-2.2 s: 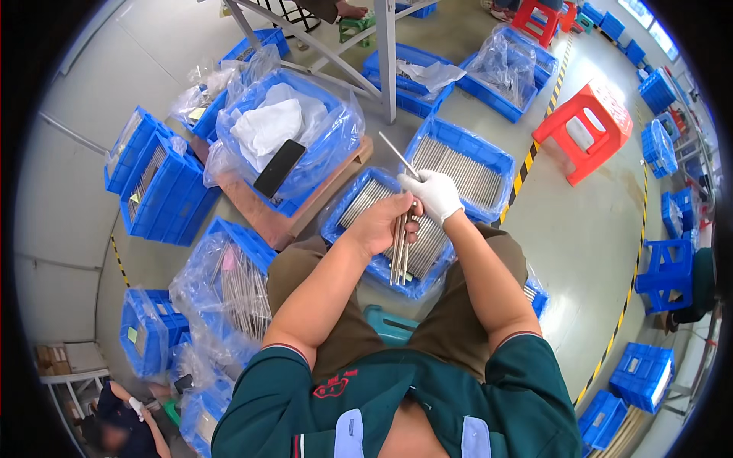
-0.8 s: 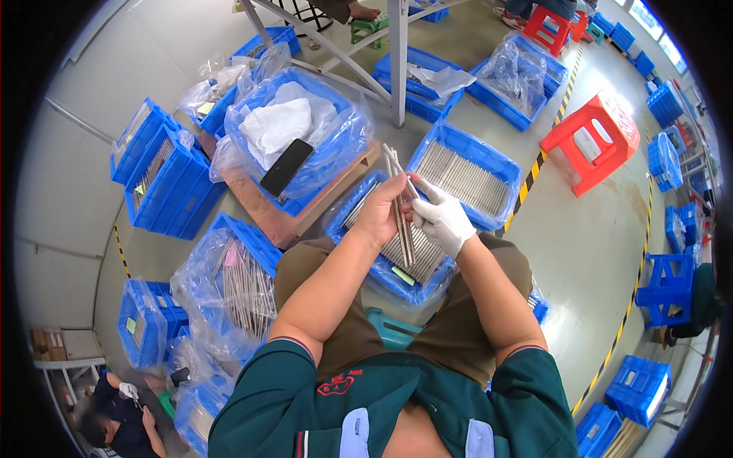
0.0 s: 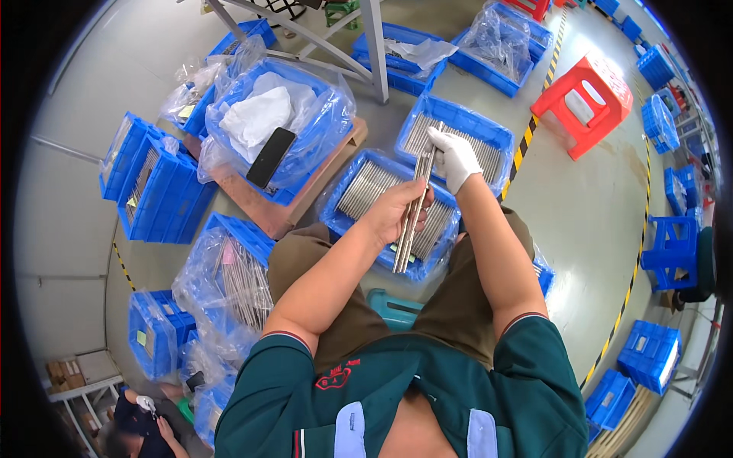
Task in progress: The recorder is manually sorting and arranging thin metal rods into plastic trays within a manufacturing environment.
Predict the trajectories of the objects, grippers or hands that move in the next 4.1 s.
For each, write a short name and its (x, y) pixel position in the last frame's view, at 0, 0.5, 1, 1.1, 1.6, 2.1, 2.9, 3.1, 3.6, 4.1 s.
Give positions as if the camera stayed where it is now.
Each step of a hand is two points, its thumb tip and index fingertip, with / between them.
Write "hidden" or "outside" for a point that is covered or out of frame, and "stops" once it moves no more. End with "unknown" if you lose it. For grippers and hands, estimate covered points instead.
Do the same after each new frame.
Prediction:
bunch of thin metal rods: (415, 211) (400, 210) (416, 210) (426, 202) (477, 139) (447, 159) hidden hidden hidden hidden
small metal ring gauge: hidden hidden hidden hidden hidden (380, 167) (388, 166) (385, 164) (339, 151) (293, 159)
left hand: (421, 179)/(427, 197) (399, 177)/(410, 192) (418, 180)/(428, 195) (421, 178)/(432, 192) (388, 165)/(399, 186) (377, 159)/(391, 178) (384, 156)/(398, 178) (380, 156)/(395, 173) (325, 146)/(347, 154) (276, 157)/(303, 159)
right hand: (427, 131)/(428, 148) (434, 136)/(436, 155) (412, 165)/(426, 190) (428, 152)/(425, 169) (487, 119)/(483, 123) (441, 148)/(443, 152) (453, 153)/(456, 154) (454, 150)/(457, 151) (410, 176)/(414, 182) (378, 209)/(390, 209)

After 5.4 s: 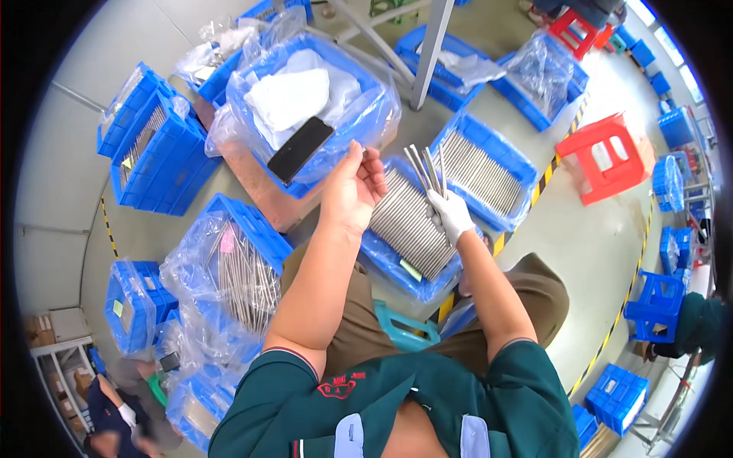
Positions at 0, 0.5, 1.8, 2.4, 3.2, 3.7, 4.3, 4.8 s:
bunch of thin metal rods: (436, 195) (468, 202) (513, 187) (525, 184) (529, 182) (530, 185) (556, 185) (516, 185)
left hand: (354, 143)/(372, 156) (398, 148)/(418, 154) (474, 204)/(481, 226) (480, 216)/(484, 240) (481, 216)/(483, 237) (477, 225)/(476, 245) (464, 229)/(455, 245) (473, 203)/(480, 221)
right hand: (432, 191)/(431, 203) (460, 214)/(458, 214) (501, 175)/(500, 190) (504, 172)/(508, 187) (506, 169)/(510, 181) (506, 172)/(511, 184) (541, 163)/(539, 177) (496, 172)/(495, 185)

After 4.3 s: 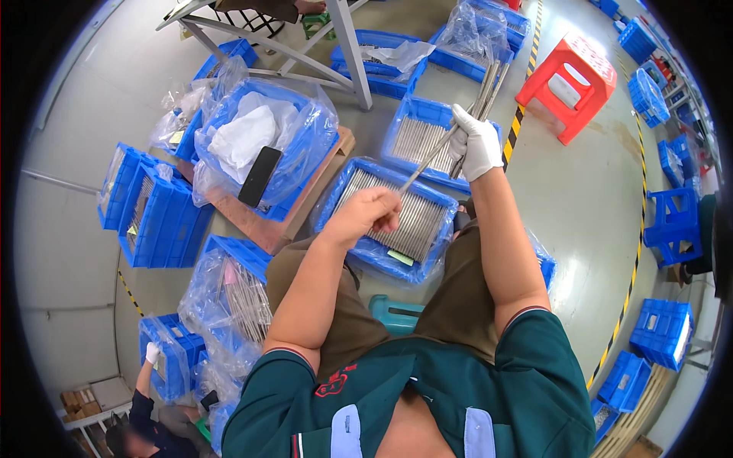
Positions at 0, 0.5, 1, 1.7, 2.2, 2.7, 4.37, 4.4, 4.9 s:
bunch of thin metal rods: (475, 120) (432, 136) (407, 147) (399, 168) (398, 159) (409, 157) (378, 179) stops
left hand: (397, 195)/(397, 212) (390, 167)/(408, 182) (396, 176)/(399, 185) (342, 143)/(363, 144) (378, 161)/(391, 161) (391, 173)/(402, 189) (336, 153)/(353, 156) (332, 152)/(349, 153) (347, 152)/(367, 151)
right hand: (455, 108)/(461, 121) (410, 133)/(418, 145) (399, 151)/(409, 159) (392, 176)/(396, 178) (388, 163)/(385, 158) (395, 147)/(396, 156) (396, 168)/(396, 177) (396, 172)/(395, 179) (395, 179)/(389, 172)

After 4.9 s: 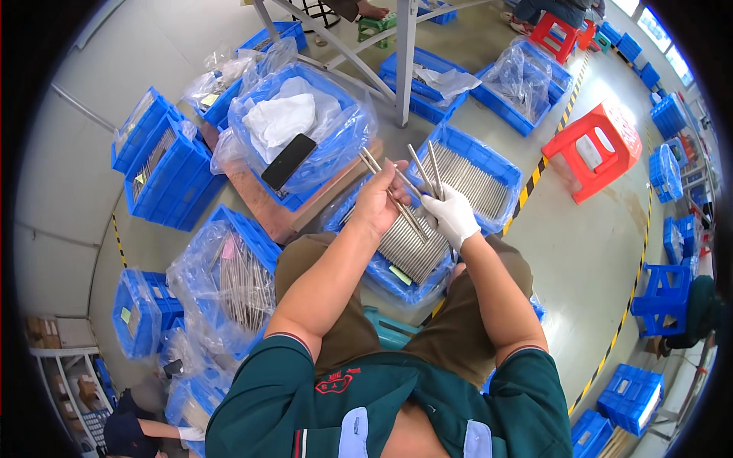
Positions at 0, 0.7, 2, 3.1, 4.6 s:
bunch of thin metal rods: (412, 197) (412, 196) (411, 215) (397, 208) (418, 237)
left hand: (387, 161)/(405, 166) (405, 174)/(414, 186) (416, 193)/(425, 210) (402, 180)/(410, 186) (431, 217)/(435, 232)
right hand: (425, 199)/(420, 191) (422, 184)/(416, 182) (418, 172)/(420, 191) (412, 186)/(406, 189) (490, 141)/(484, 153)

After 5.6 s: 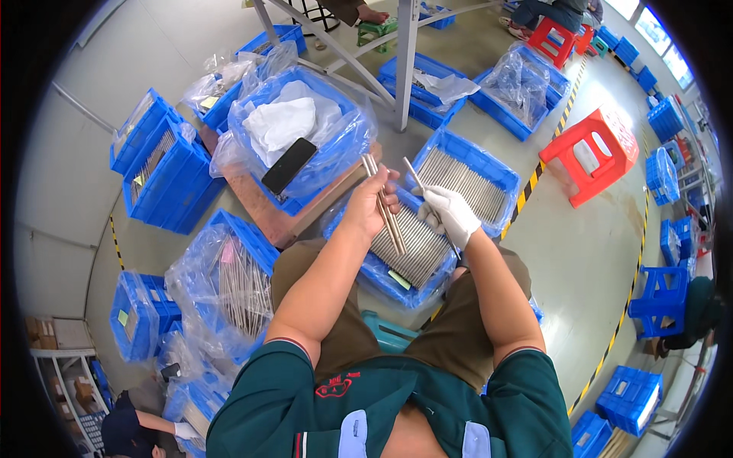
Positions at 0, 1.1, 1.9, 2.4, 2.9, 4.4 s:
bunch of thin metal rods: (385, 206) (396, 208) (403, 209) (408, 222) (411, 233) (463, 200)
left hand: (381, 167)/(394, 177) (397, 177)/(409, 183) (404, 183)/(418, 190) (422, 202)/(426, 217) (416, 207)/(425, 222) (401, 198)/(407, 207)
right hand: (426, 193)/(415, 194) (417, 201)/(413, 217) (414, 192)/(412, 208) (432, 163)/(424, 182) (464, 160)/(462, 179) (461, 195)/(463, 197)

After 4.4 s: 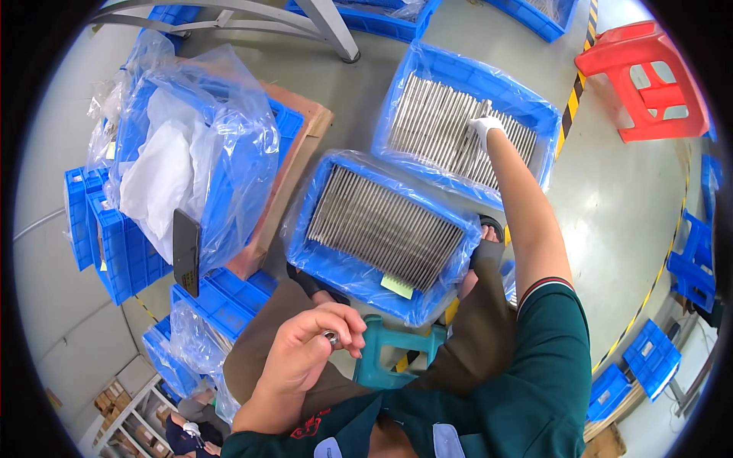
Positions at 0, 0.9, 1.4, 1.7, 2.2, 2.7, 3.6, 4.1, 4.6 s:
bunch of thin metal rods: hidden hidden hidden hidden hidden (370, 210) (383, 244) (361, 382) (376, 346)
small metal ring gauge: (330, 338) (329, 349) (254, 329) (212, 363) (195, 372) (203, 381) (210, 339) hidden hidden
left hand: (328, 343)/(347, 339) (319, 356)/(347, 346) (207, 347)/(240, 343) (192, 357)/(225, 363) (177, 369)/(208, 373) (182, 373)/(219, 384) (196, 336)/(223, 339) (269, 302)/(300, 313) (213, 312)/(240, 307)
right hand: (469, 132)/(473, 132) (478, 134)/(487, 137) (365, 175)/(377, 176) (341, 204)/(358, 200) (347, 201)/(370, 195) (359, 207)/(382, 200) (390, 201)/(384, 212) (346, 373)/(340, 368) (375, 360)/(384, 359)

